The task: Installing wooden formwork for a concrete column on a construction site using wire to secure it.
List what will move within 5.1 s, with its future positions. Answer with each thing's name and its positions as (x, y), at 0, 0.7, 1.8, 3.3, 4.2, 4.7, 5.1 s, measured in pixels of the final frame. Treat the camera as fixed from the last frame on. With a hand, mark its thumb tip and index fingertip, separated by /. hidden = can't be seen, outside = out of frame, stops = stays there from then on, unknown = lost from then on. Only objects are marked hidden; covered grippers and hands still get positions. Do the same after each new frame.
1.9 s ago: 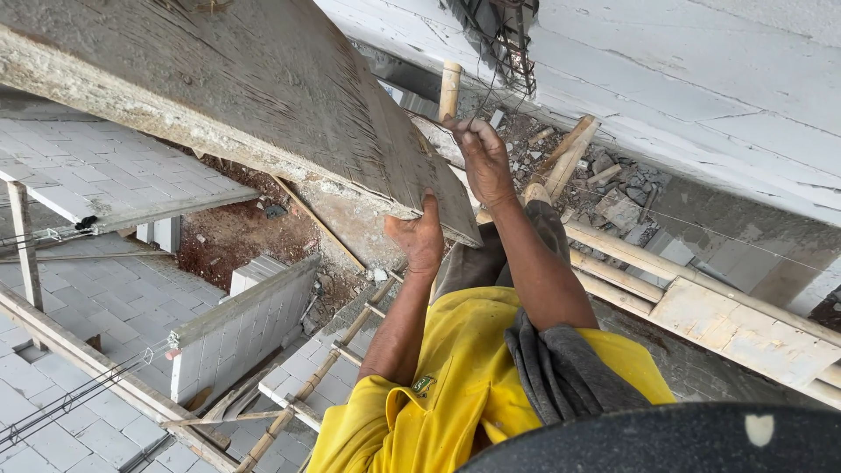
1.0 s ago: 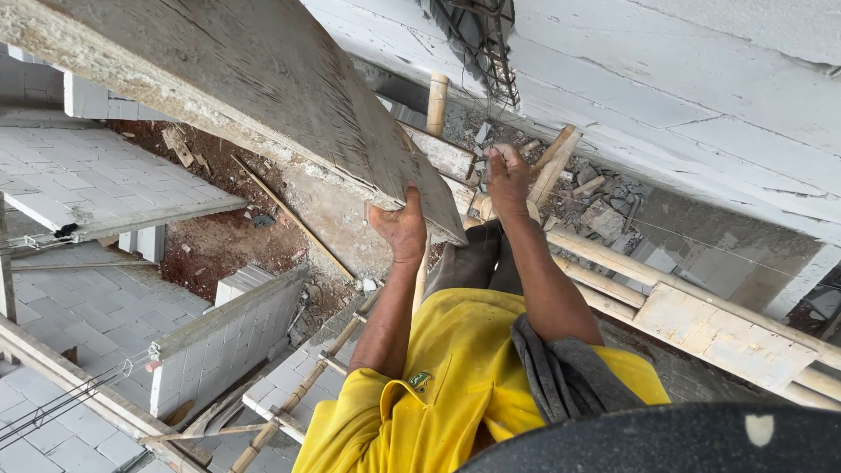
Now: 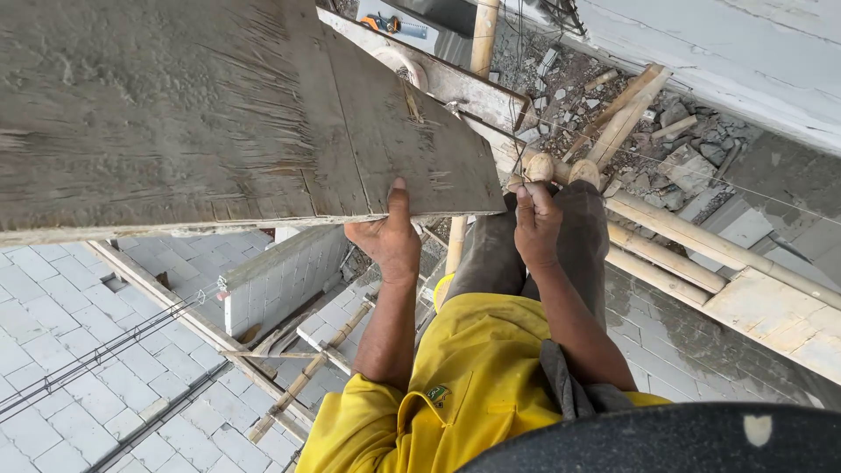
plywood formwork board: (269, 118) (282, 154) (288, 173) (267, 197) (257, 204) (259, 205) (261, 211)
thin tie wire: (518, 158) (485, 192) (468, 144) (393, 131) (485, 148) (419, 169) (438, 162)
left hand: (399, 185)/(382, 172) (396, 205)/(366, 186) (371, 241)/(335, 210) (355, 255)/(318, 224) (345, 260)/(311, 230) (354, 258)/(315, 230) (358, 259)/(315, 232)
right hand: (521, 189)/(513, 190) (478, 240)/(474, 241) (463, 142)/(460, 143) (401, 162)/(410, 157) (488, 178)/(480, 165) (430, 199)/(431, 194) (428, 179)/(427, 172)

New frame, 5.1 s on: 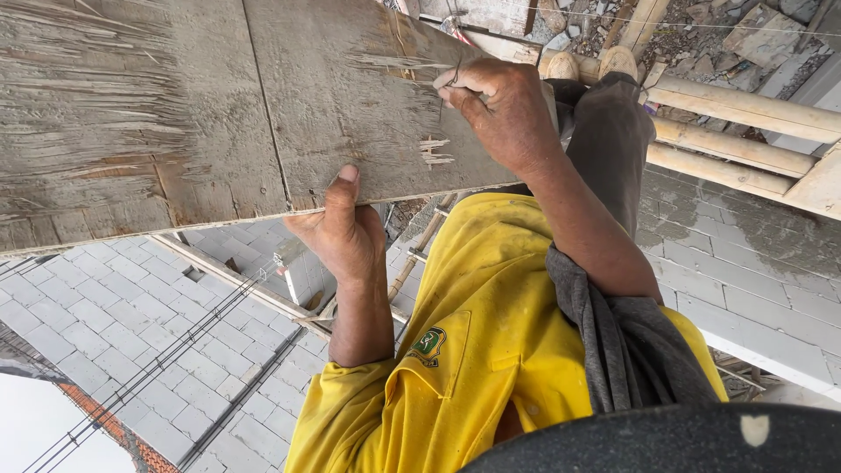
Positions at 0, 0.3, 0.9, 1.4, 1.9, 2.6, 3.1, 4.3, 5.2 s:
plywood formwork board: (243, 112) (242, 112) (244, 113) (250, 113) (253, 108) (256, 108) (259, 114) (268, 116) (274, 113)
thin tie wire: (455, 72) (459, 52) (464, 32) (468, 34) (480, 24) (475, 31) (475, 30) (482, 34) (474, 40)
left hand: (351, 177)/(307, 145) (351, 177)/(306, 145) (350, 180)/(302, 147) (354, 180)/(314, 148) (358, 175)/(317, 144) (362, 170)/(318, 138) (365, 174)/(319, 139) (373, 175)/(334, 145) (377, 170)/(335, 137)
right hand: (443, 93)/(441, 84) (440, 55)/(432, 50) (452, 32)/(442, 27) (458, 36)/(452, 29) (469, 26)/(462, 23) (462, 36)/(458, 32) (461, 34)/(455, 34) (469, 37)/(463, 32) (461, 41)/(455, 37)

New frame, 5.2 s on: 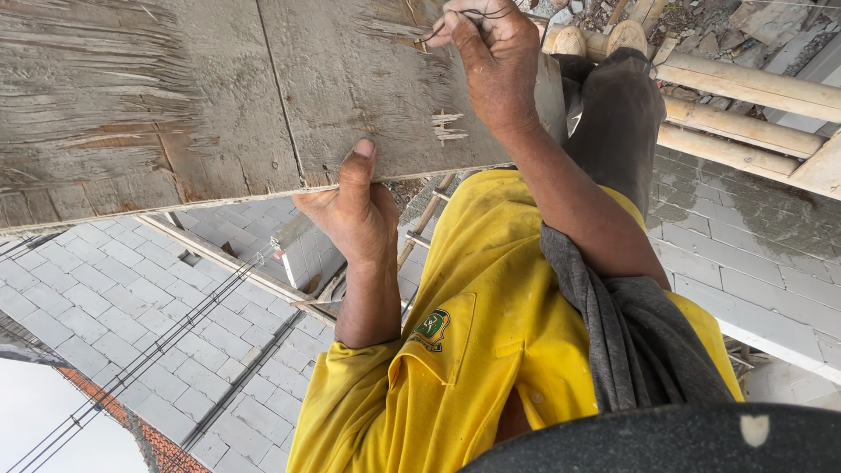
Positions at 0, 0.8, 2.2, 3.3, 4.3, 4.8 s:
plywood formwork board: (256, 92) (265, 95) (299, 83) (320, 72) (370, 11) (396, 11)
thin tie wire: (467, 14) (473, 15) (494, 20) (504, 36) (548, 24) (538, 29)
left hand: (367, 152)/(322, 118) (373, 156)/(323, 122) (402, 142)/(359, 107) (424, 132)/(401, 106) (470, 115)/(449, 80) (485, 109)/(457, 73)
right hand: (452, 16)/(446, 11) (465, 13)/(458, 9) (474, 22)/(472, 13) (476, 27)/(483, 20) (540, 21)/(533, 41) (532, 50)/(532, 62)

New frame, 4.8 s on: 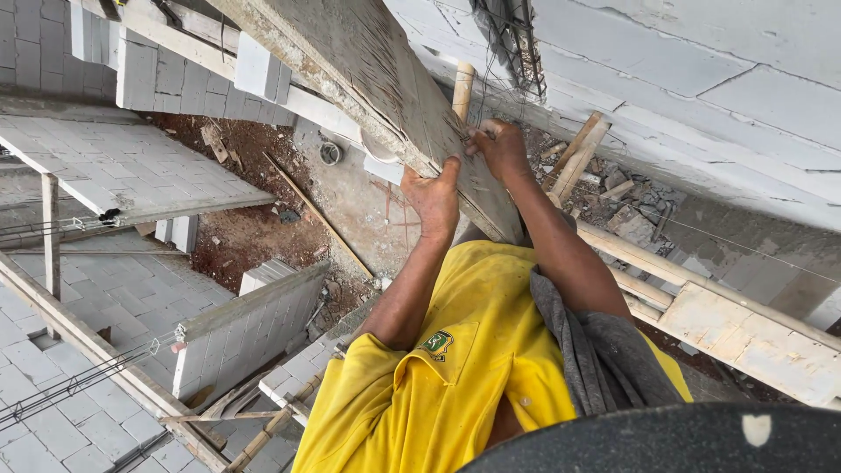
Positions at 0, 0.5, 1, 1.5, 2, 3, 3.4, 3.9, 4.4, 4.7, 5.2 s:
plywood formwork board: (388, 92) (434, 103) (423, 106) (413, 95) (415, 90) (386, 60) (382, 38) (367, 37) (336, 52) (343, 57) (297, 75)
thin tie wire: (480, 112) (485, 121) (482, 110) (489, 94) (489, 94) (474, 95) (481, 79) (479, 77) (485, 26) stops
left hand: (456, 158)/(431, 135) (478, 159)/(460, 142) (474, 155)/(454, 134) (484, 159)/(454, 139) (457, 161)/(459, 144) (411, 136)/(418, 127) (402, 99)/(403, 99) (382, 88)/(385, 83) (476, 187)/(439, 165) (484, 186)/(458, 172) (478, 191)/(470, 193)
right hand: (470, 131)/(471, 140) (483, 135)/(483, 142) (484, 157)/(486, 123) (463, 203)/(480, 161) (471, 201)/(477, 161) (467, 174)/(475, 139) (464, 166)/(472, 135) (459, 164)/(468, 127) (431, 162)/(440, 119) (438, 168)/(447, 127) (516, 78)/(519, 70)

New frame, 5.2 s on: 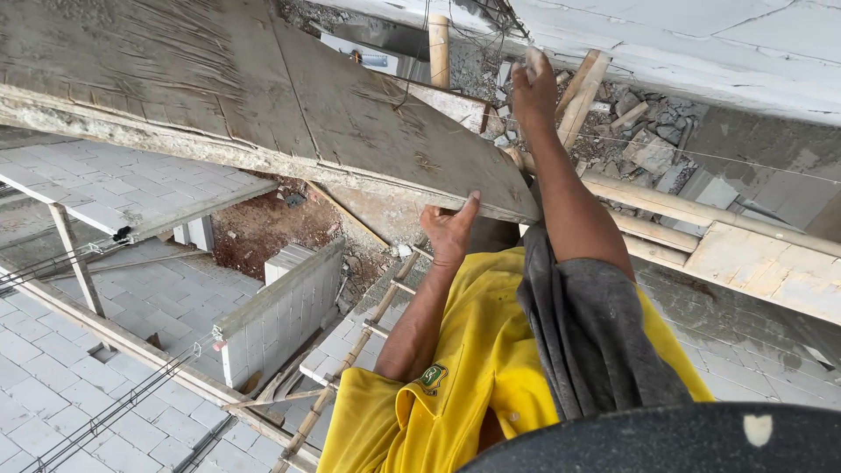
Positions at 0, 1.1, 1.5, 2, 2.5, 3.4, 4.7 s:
plywood formwork board: (276, 102) (267, 115) (270, 121) (262, 124) (253, 126) (254, 138) (267, 133)
thin tie wire: (530, 47) (513, 124) (497, 136) (465, 115) (452, 108) (446, 118) (455, 121)
left hand: (477, 195)/(468, 197) (465, 189)/(450, 185) (460, 189)/(446, 182) (462, 190)/(444, 178) (458, 187)/(442, 178) (459, 191)/(449, 184) (468, 194)/(461, 195)
right hand: (513, 62)/(518, 50) (513, 143)/(504, 144) (510, 153)/(493, 148) (446, 155)/(435, 153) (429, 132)/(425, 131) (427, 141)/(425, 140) (440, 134)/(439, 136)

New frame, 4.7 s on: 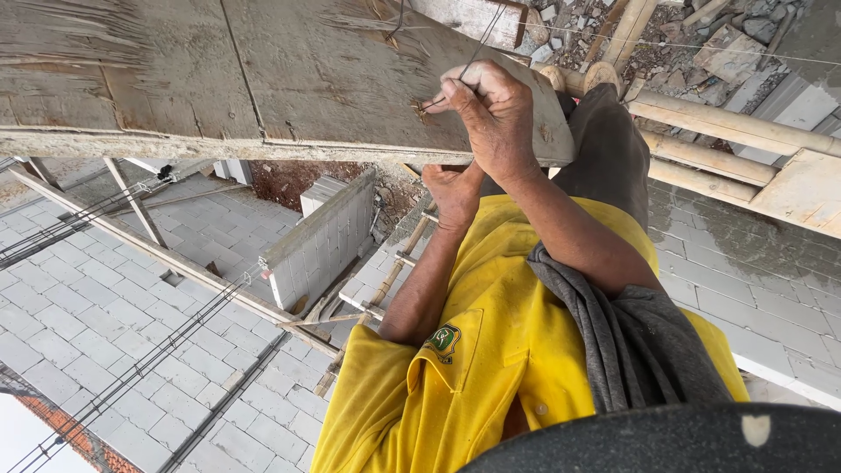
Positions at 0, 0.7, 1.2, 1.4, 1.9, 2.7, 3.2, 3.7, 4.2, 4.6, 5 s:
plywood formwork board: (256, 76) (256, 77) (224, 109) (217, 115) (216, 119) (224, 132) (232, 128) (230, 119) (229, 132) (228, 152) (287, 100)
thin tie wire: (468, 66) (462, 61) (439, 66) (437, 66) (440, 58) (429, 67) (434, 64) (431, 54) (422, 66) (410, 82) (465, 69)
left hand: (486, 152)/(478, 151) (484, 153)/(477, 165) (471, 157)/(453, 145) (467, 159)/(450, 146) (457, 153)/(444, 144) (459, 158)/(446, 152) (462, 156)/(446, 147) (465, 149)/(436, 133) (464, 150)/(445, 137) (476, 154)/(461, 144) (505, 148)/(500, 142)
right hand: (448, 83)/(447, 85) (443, 81)/(444, 80) (418, 89)/(424, 96) (414, 92)/(422, 103) (417, 99)/(419, 107) (410, 110)/(409, 109) (408, 102)/(409, 105) (406, 106)/(404, 102) (402, 110)/(405, 108) (397, 124)/(402, 119) (438, 104)/(445, 105)

